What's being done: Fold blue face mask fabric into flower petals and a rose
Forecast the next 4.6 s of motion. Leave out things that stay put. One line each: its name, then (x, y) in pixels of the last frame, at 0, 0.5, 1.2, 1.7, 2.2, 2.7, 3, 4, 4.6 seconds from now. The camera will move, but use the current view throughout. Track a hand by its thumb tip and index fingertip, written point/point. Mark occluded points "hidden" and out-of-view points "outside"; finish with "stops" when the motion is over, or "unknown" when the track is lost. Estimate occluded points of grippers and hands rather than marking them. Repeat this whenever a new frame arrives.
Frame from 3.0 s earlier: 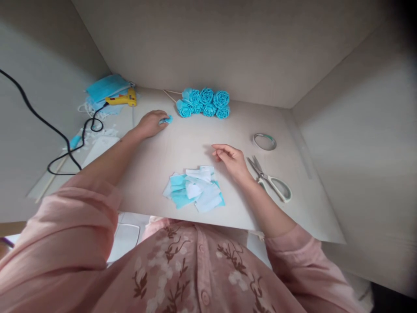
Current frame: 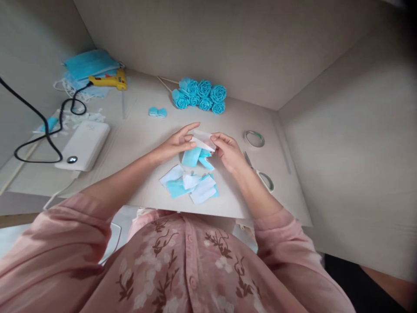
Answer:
blue and white mask fabric rectangle: (191, 156) (189, 151) (200, 146) (190, 139) (186, 163) stops
small blue mask fabric square: (206, 161) (203, 161) (211, 154) (222, 148) (203, 150) (197, 137) (200, 142) (198, 147) (200, 151)
layered blue and white mask fabric piece: (203, 141) (203, 148) (212, 145) (221, 130) (206, 133) (223, 131) (210, 143) stops
left hand: (197, 144)/(200, 124) (198, 149)/(197, 125) (197, 148)/(195, 123) (184, 136)/(191, 131) (201, 151)/(198, 149) (194, 141)/(189, 143) (198, 144)/(192, 146) (197, 137)/(193, 142) (200, 141)/(195, 146)
right hand: (211, 138)/(211, 142) (216, 139)/(215, 126) (215, 142)/(209, 141) (228, 134)/(227, 135) (214, 137)/(213, 138) (228, 132)/(225, 131) (216, 138)/(210, 133) (212, 139)/(208, 138) (207, 143)/(208, 130)

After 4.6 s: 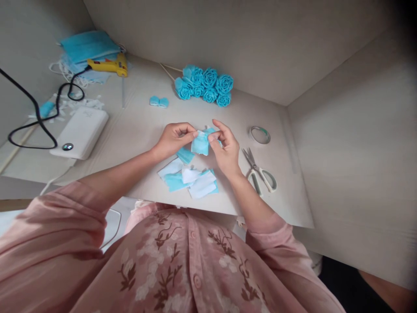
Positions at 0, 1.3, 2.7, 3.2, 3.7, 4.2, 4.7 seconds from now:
blue and white mask fabric rectangle: (185, 155) (182, 149) (212, 143) (212, 143) (210, 144) (205, 143) (196, 150)
left hand: (201, 134)/(196, 139) (194, 127)/(200, 129) (203, 139)/(208, 135) (196, 125)/(200, 132) (198, 129)/(199, 134) (202, 142)/(204, 120) (200, 146)/(207, 122)
right hand: (209, 136)/(211, 122) (192, 155)/(191, 157) (194, 164)/(195, 165) (221, 133)/(217, 135) (217, 140)/(216, 139) (208, 136)/(210, 131) (201, 144)/(201, 127)

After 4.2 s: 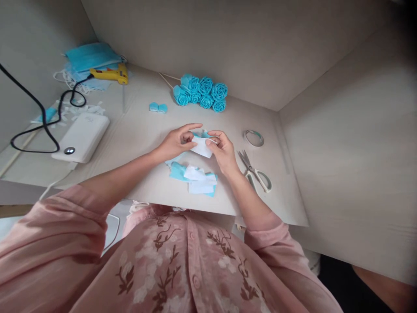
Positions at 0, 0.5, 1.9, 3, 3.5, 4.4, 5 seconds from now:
blue and white mask fabric rectangle: (203, 146) (195, 152) (228, 130) (214, 149) stops
layered blue and white mask fabric piece: (207, 135) (207, 135) (197, 133) (186, 126) (186, 126) (199, 112) (198, 131)
left hand: (199, 145)/(201, 124) (198, 149)/(204, 126) (196, 143)/(196, 141) (204, 159)/(206, 158) (205, 159)/(209, 155) (177, 117)/(181, 119) (202, 130)/(195, 133)
right hand: (206, 139)/(207, 134) (198, 147)/(199, 131) (231, 127)/(235, 117) (216, 153)/(212, 148) (220, 137)/(218, 133) (201, 115)/(202, 117) (203, 131)/(205, 118)

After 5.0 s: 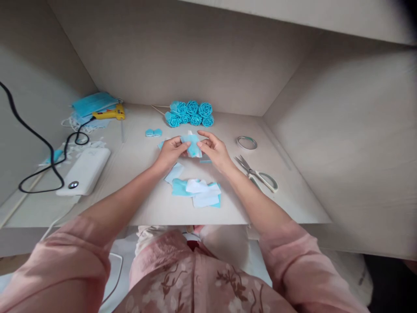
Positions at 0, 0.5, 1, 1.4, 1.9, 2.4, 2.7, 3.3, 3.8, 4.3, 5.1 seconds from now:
left hand: (195, 143)/(190, 147) (193, 138)/(190, 145) (193, 147)/(188, 152) (195, 147)/(189, 154) (189, 141)/(184, 148) (187, 139)/(185, 146) (185, 135)/(184, 142) (199, 151)/(192, 134) (195, 153)/(192, 135) (195, 148)/(189, 134) (194, 150)/(192, 143)
right hand: (196, 144)/(196, 133) (202, 143)/(203, 136) (202, 140)/(203, 138) (203, 140)/(208, 150) (209, 135)/(213, 147) (209, 135)/(211, 145) (203, 141)/(204, 136) (199, 146)/(200, 137) stops

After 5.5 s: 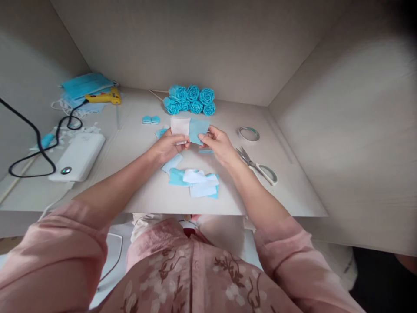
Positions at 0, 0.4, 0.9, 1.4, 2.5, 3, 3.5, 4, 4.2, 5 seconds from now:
left hand: (192, 140)/(189, 134) (192, 140)/(190, 136) (193, 134)/(192, 135) (192, 135)/(192, 135) (171, 114)/(187, 125) (184, 127)/(182, 127) (183, 125)/(179, 131) (184, 125)/(180, 131) (183, 126)/(180, 131) (185, 127)/(182, 134)
right hand: (197, 136)/(198, 129) (203, 127)/(199, 125) (198, 135)/(199, 131) stops

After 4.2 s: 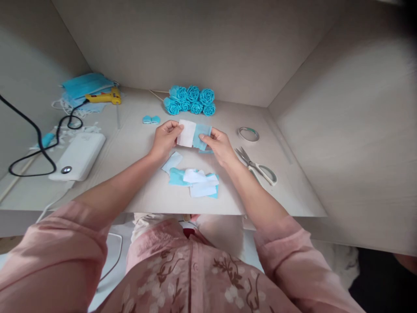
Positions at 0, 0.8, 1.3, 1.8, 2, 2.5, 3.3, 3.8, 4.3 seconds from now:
left hand: (184, 126)/(180, 131) (186, 127)/(182, 134) (196, 136)/(199, 138) (192, 130)/(191, 131) (190, 131)/(188, 138) (193, 135)/(188, 141) (191, 128)/(189, 133) (189, 131)/(187, 136) (176, 120)/(182, 118)
right hand: (198, 134)/(200, 134) (198, 135)/(199, 135) (205, 126)/(198, 133) (199, 137)/(197, 127) (198, 138)/(195, 128) (200, 131)/(194, 124) (196, 138)/(195, 125) (196, 138)/(195, 125) (195, 143)/(191, 130)

